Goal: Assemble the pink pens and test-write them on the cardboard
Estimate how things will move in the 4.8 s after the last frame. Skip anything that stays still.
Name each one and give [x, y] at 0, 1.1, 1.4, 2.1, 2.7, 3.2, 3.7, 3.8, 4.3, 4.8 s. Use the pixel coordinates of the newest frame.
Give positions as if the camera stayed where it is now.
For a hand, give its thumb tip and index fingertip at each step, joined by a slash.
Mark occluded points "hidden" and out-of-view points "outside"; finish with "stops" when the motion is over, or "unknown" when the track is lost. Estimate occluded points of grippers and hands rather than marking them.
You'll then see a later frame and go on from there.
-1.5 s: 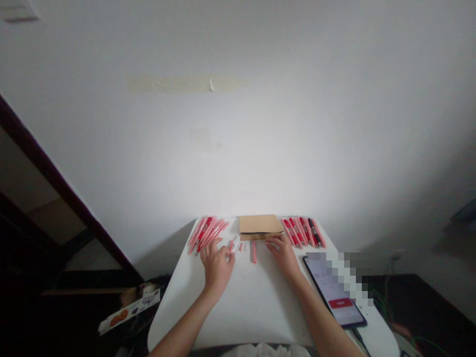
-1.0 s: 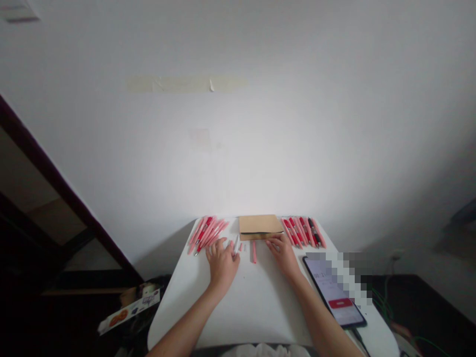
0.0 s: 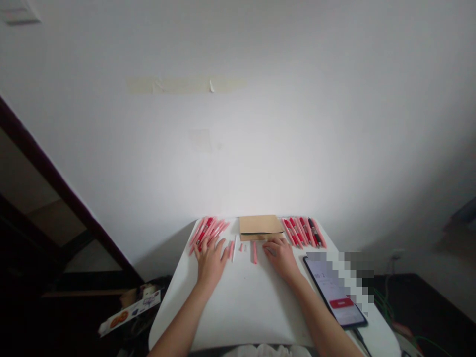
small pale pink clicker insert: [245, 248] [245, 248] [245, 248] [244, 248] [250, 243] [254, 246] [257, 249] [257, 249] [255, 247] [253, 247]
left hand: [226, 249]/[227, 241] [225, 252]/[228, 245] [225, 252]/[228, 245] [225, 252]/[227, 245] [233, 249]/[235, 244] [238, 248]/[238, 245] [240, 249]/[239, 251] [240, 248]/[239, 251] [243, 248]/[244, 249] [243, 250]/[246, 250]
right hand: [267, 248]/[263, 247] [258, 249]/[253, 246] [250, 253]/[245, 250] [247, 250]/[242, 251] [254, 247]/[249, 244] [256, 249]/[253, 247] stops

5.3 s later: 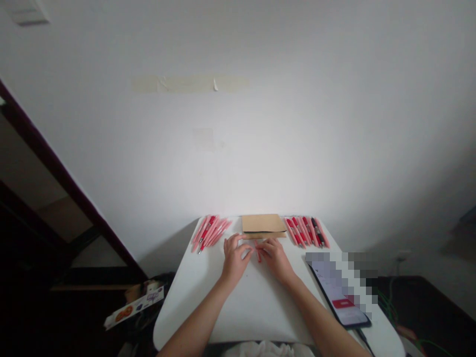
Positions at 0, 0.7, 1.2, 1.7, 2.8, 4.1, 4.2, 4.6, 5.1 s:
pink pen upper barrel: [260, 257] [260, 257] [260, 257] [260, 257] [257, 253] [257, 246] [257, 246] [257, 244] [264, 238]
right hand: [259, 249]/[255, 249] [260, 248]/[256, 250] [259, 247]/[255, 248] [262, 246]/[257, 243] [262, 250]/[258, 247] [265, 245]/[260, 245] [265, 245]/[260, 245] [265, 245]/[259, 243] [267, 243]/[263, 242]

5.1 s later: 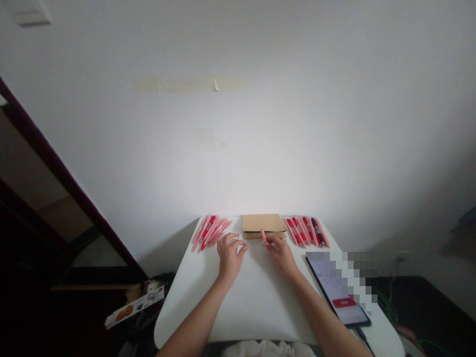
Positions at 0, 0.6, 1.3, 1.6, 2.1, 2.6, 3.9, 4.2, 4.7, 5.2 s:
pink pen upper barrel: [264, 238] [264, 238] [260, 248] stops
white ink refill: [239, 237] [239, 237] [239, 237] [239, 240] [239, 240] [240, 241] [241, 240] [246, 243] [253, 246] [254, 247]

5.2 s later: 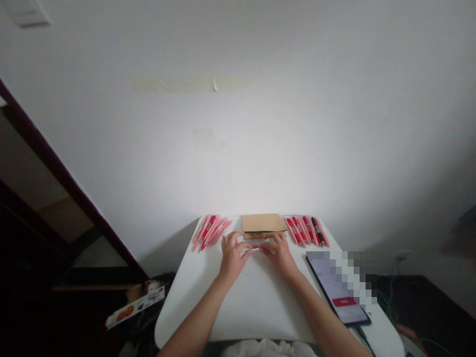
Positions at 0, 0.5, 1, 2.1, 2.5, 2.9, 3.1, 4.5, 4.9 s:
left hand: [249, 249]/[250, 248] [238, 247]/[240, 245] [237, 245]/[240, 246] [239, 246]/[241, 247] [240, 246]/[241, 249] [241, 245]/[242, 246] [241, 245]/[242, 245] [245, 247]/[246, 248] [245, 247]/[247, 247]

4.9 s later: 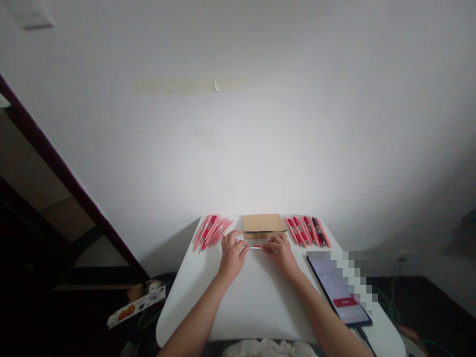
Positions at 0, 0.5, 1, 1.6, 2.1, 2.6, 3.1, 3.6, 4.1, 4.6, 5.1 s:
pink pen grip section: hidden hidden [235, 242] [241, 244] [243, 244] [244, 245] [247, 249] [248, 248] [248, 248] [248, 250] [245, 247]
left hand: [246, 247]/[247, 247] [241, 244]/[241, 241] [235, 243]/[233, 247] [241, 241]/[239, 244] [244, 242]/[241, 244] [245, 245]/[243, 246] [248, 248]/[248, 248] [249, 247]/[248, 247] [250, 247]/[248, 245] [251, 248]/[250, 248] [248, 245]/[247, 244]
right hand: [264, 248]/[260, 248] [267, 243]/[263, 243] [269, 242]/[264, 242] [269, 241]/[265, 241] [269, 242]/[265, 242] [269, 242]/[265, 241] [264, 245]/[261, 244] [267, 243]/[264, 240] [266, 242]/[264, 245] [264, 245]/[262, 245] [268, 242]/[265, 234]

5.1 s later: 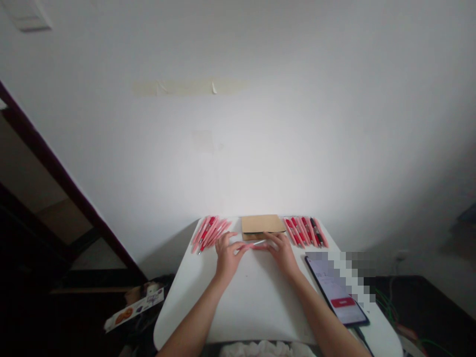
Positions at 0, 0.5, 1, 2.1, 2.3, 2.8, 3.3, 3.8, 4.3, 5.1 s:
pink pen upper barrel: [260, 249] [260, 248] [265, 241] [262, 242] stops
right hand: [266, 243]/[263, 235] [262, 248]/[262, 247] [272, 240]/[268, 240] [270, 241]/[266, 242] [268, 243]/[264, 243] [265, 245]/[262, 245] [265, 244]/[262, 245] [264, 244]/[263, 240] [264, 244]/[263, 244] [264, 244]/[263, 240]

